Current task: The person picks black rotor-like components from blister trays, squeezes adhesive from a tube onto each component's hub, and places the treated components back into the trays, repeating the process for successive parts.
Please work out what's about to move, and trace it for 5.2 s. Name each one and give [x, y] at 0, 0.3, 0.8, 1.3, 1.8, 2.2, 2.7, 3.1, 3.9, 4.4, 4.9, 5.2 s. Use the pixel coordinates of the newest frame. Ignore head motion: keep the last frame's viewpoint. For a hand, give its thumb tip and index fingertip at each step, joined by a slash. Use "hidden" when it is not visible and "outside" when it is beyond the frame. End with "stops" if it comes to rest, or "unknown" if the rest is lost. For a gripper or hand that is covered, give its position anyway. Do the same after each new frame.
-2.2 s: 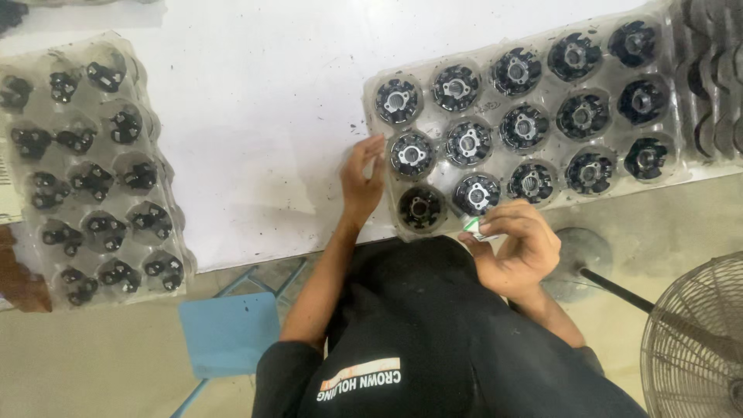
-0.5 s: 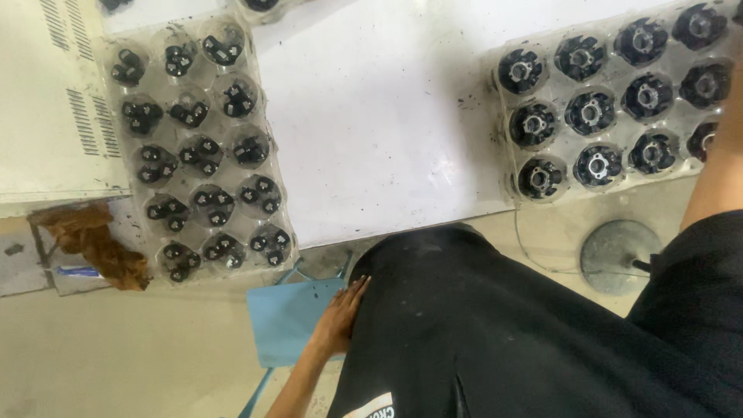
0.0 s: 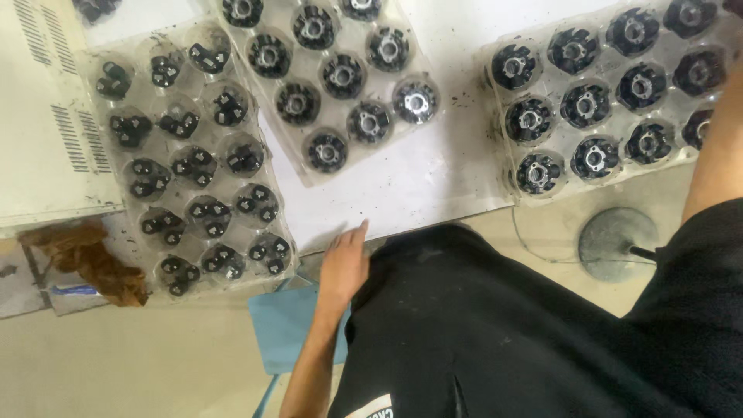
white and green adhesive tube: hidden hidden [466, 107] [461, 115] [479, 172] [480, 188] [458, 190] [468, 192] [447, 263] [434, 253] [430, 246] [430, 234]
clear blister tray of rotors: [329, 70] [329, 70] [354, 72] [358, 107] [385, 138] [390, 143] [398, 133] stops
black rotor component: [326, 152] [326, 152] [326, 152] [326, 152] [326, 152] [326, 152] [368, 211] [379, 221] [400, 254] [380, 238] [371, 220] [374, 208]
left hand: [367, 260]/[366, 225] [418, 188]/[416, 161] [324, 143]/[295, 138] [322, 159]/[310, 159] [336, 189]/[327, 183] [359, 224]/[352, 213] [383, 222]/[368, 215] [374, 240]/[356, 211] [381, 275]/[403, 235] [372, 256]/[398, 223] [349, 237]/[377, 209] [338, 219]/[362, 189]

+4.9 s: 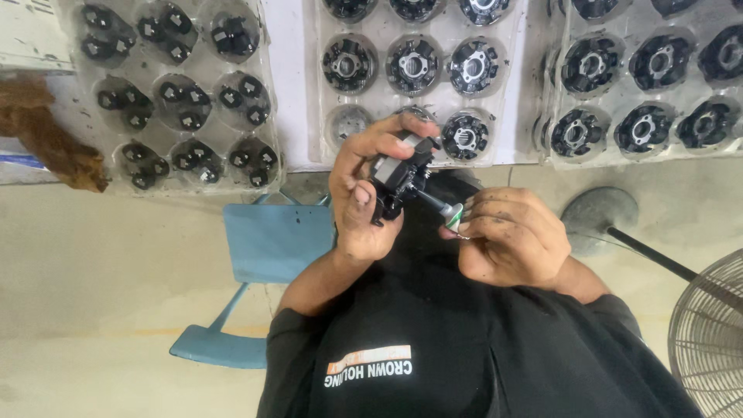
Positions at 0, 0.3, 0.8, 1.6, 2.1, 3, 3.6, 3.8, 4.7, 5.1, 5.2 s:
white and green adhesive tube: [452, 215] [456, 201] [471, 177] [512, 138] [496, 123] [518, 114] [516, 162] [518, 156] [495, 151] [507, 134] [511, 134]
black rotor component: [402, 176] [396, 162] [405, 157] [331, 107] [355, 121] hidden hidden [351, 119] stops
black rotor component: [348, 65] [348, 65] [348, 65] [348, 65] [348, 65] [400, 54] [456, 71] [482, 82] [452, 69] [431, 82] [435, 86]
left hand: [357, 189]/[400, 155] [342, 157]/[382, 120] [369, 126]/[408, 97] [302, 74]/[335, 45] [350, 95]/[353, 82] [392, 89]/[373, 19] [415, 71]/[447, 49] [453, 100]/[473, 65] [442, 104]/[453, 64] [365, 79]/[414, 36] [370, 77]/[421, 43]
right hand: [466, 221]/[471, 221] [467, 202]/[485, 204] [479, 184]/[494, 179] [507, 137]/[533, 130] [489, 134]/[515, 119] [506, 130]/[535, 109] [507, 173]/[549, 163] [513, 159]/[552, 156] [510, 153]/[524, 150] [505, 138]/[541, 133] [514, 142]/[545, 135]

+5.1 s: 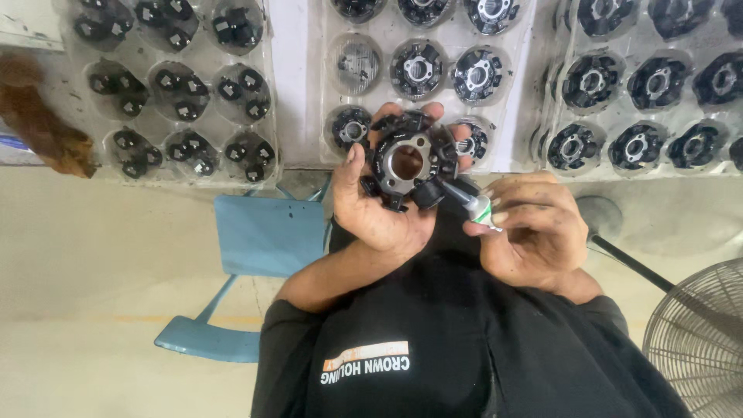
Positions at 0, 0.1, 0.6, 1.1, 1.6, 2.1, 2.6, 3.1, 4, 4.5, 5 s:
white and green adhesive tube: [476, 207] [479, 206] [475, 209] [467, 201] [493, 186] [511, 179] [647, 186] outside outside outside outside
black rotor component: [409, 161] [410, 165] [410, 170] [403, 159] [344, 71] [349, 68] stops
black rotor component: [417, 70] [417, 70] [417, 70] [417, 70] [417, 70] [416, 64] [514, 130] outside outside outside [721, 171]
left hand: [351, 151]/[397, 115] [356, 149]/[403, 121] [373, 146]/[416, 121] [357, 130]/[404, 112] [329, 50]/[333, 46] [415, 85]/[410, 71] [513, 151]/[490, 121] outside outside [703, 182]/[731, 139] [675, 154]/[718, 133]
right hand: [475, 207]/[504, 212] [483, 212]/[507, 213] [490, 210]/[503, 211] [476, 196]/[492, 202] [484, 189]/[512, 190] [500, 184]/[534, 182] [631, 186]/[657, 173] [720, 231]/outside outside outside [741, 221]/outside

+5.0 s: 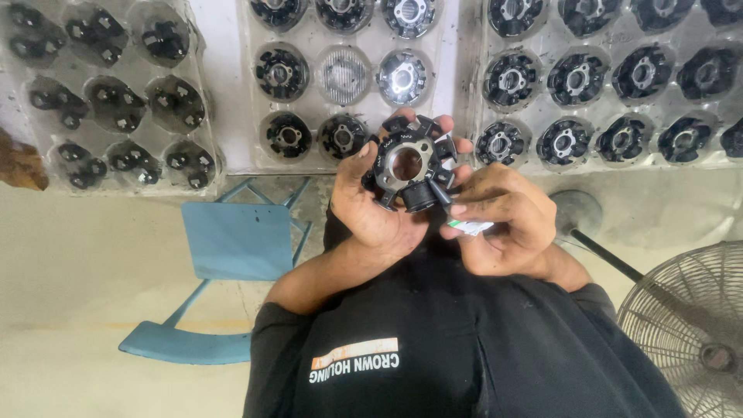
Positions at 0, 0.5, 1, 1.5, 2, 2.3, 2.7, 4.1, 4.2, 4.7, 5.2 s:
white and green adhesive tube: [463, 222] [463, 215] [489, 197] [485, 178] [462, 179] [447, 218] [449, 232] [433, 208] [430, 207] [429, 206] [473, 166]
black rotor component: hidden [425, 169] [359, 79] [348, 68] stops
black rotor component: [342, 135] [342, 135] [342, 135] [346, 135] [372, 171] [359, 131] [402, 162] [403, 162] [403, 162] [402, 161] [325, 127]
left hand: [362, 147]/[410, 125] [357, 132]/[412, 122] [340, 60]/[345, 52] [352, 162]/[349, 141] [363, 199]/[341, 148] [292, 207]/[312, 104] [370, 228]/[399, 153] [310, 138]/[365, 111] [313, 136]/[367, 111] [316, 125]/[372, 109] [282, 110]/[304, 91]
right hand: [449, 211]/[461, 206] [450, 215]/[464, 205] [475, 202]/[490, 189] [471, 187]/[483, 170] [448, 186]/[454, 168] [428, 226]/[438, 207] [432, 228]/[445, 220] [431, 201]/[428, 194] [427, 200]/[425, 194] [414, 204]/[426, 198] [458, 175]/[472, 159]

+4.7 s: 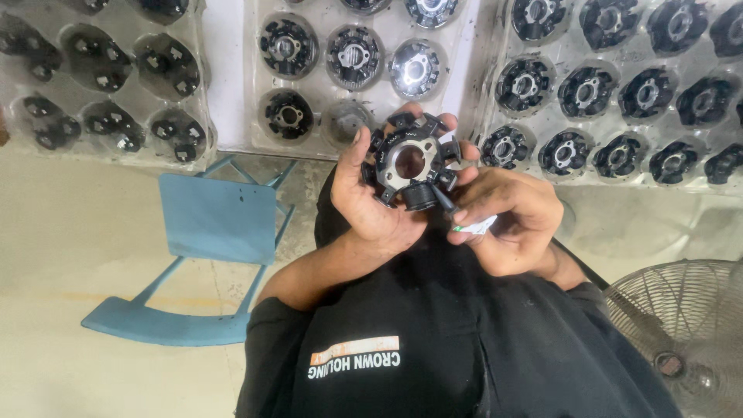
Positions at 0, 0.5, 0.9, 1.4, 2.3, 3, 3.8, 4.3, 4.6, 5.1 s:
white and green adhesive tube: [468, 223] [510, 185] [511, 182] [577, 196] [678, 265] [683, 296] [686, 295] [707, 280] [692, 275] [693, 272]
black rotor component: [409, 160] [331, 115] [349, 124] [368, 125] stops
black rotor component: [413, 140] [413, 140] [413, 140] [440, 145] [587, 223] [716, 284] [710, 273] [654, 242] [654, 236] [651, 235]
left hand: [357, 126]/[418, 116] [304, 99]/[328, 81] [359, 124]/[366, 109] [433, 145]/[441, 128] [569, 229]/[593, 193] [714, 315]/[714, 266] [687, 286]/[699, 252] [610, 234]/[648, 204] [609, 219]/[650, 199] [603, 213]/[651, 198]
right hand: [452, 219]/[465, 215] [494, 192]/[509, 177] [498, 189]/[514, 175] [560, 205]/[575, 190] [667, 274]/[666, 252] [666, 292]/[679, 292] [667, 290]/[681, 293] [684, 277]/[694, 270] [673, 265]/[687, 267] [678, 261]/[688, 271]

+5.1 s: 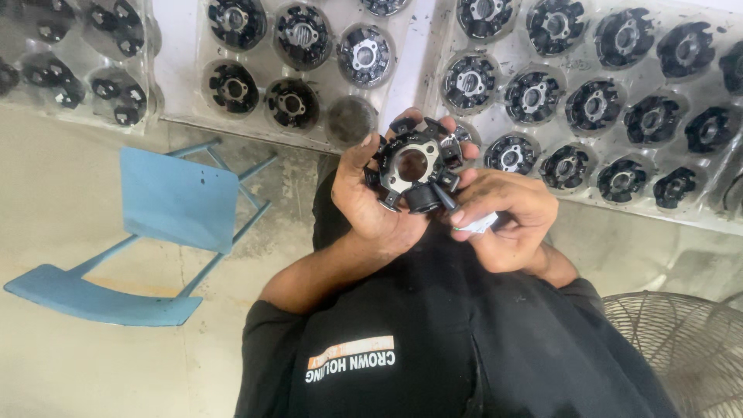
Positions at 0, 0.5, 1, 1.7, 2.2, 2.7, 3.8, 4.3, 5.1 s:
white and green adhesive tube: [469, 221] [472, 198] [516, 159] [533, 150] [524, 194] [515, 225] [534, 222] [524, 225] [521, 226]
black rotor component: [412, 165] [384, 145] [365, 118] [373, 118] stops
black rotor component: [365, 56] [365, 56] [365, 56] [413, 116] [410, 106] [448, 170] [439, 144] [448, 157] [452, 159]
left hand: [364, 136]/[419, 124] [331, 127]/[378, 107] [359, 112]/[362, 99] [435, 129]/[419, 103] [418, 151]/[450, 62] [485, 210]/[528, 152] [405, 109]/[472, 92] [423, 119]/[484, 112] [433, 119]/[494, 124]
right hand: [458, 208]/[460, 216] [467, 204]/[468, 195] [508, 169]/[512, 152] [523, 156]/[530, 144] [515, 202]/[519, 186] [498, 228]/[511, 220] [515, 210]/[521, 204] [516, 208]/[515, 210] [521, 208]/[512, 218]

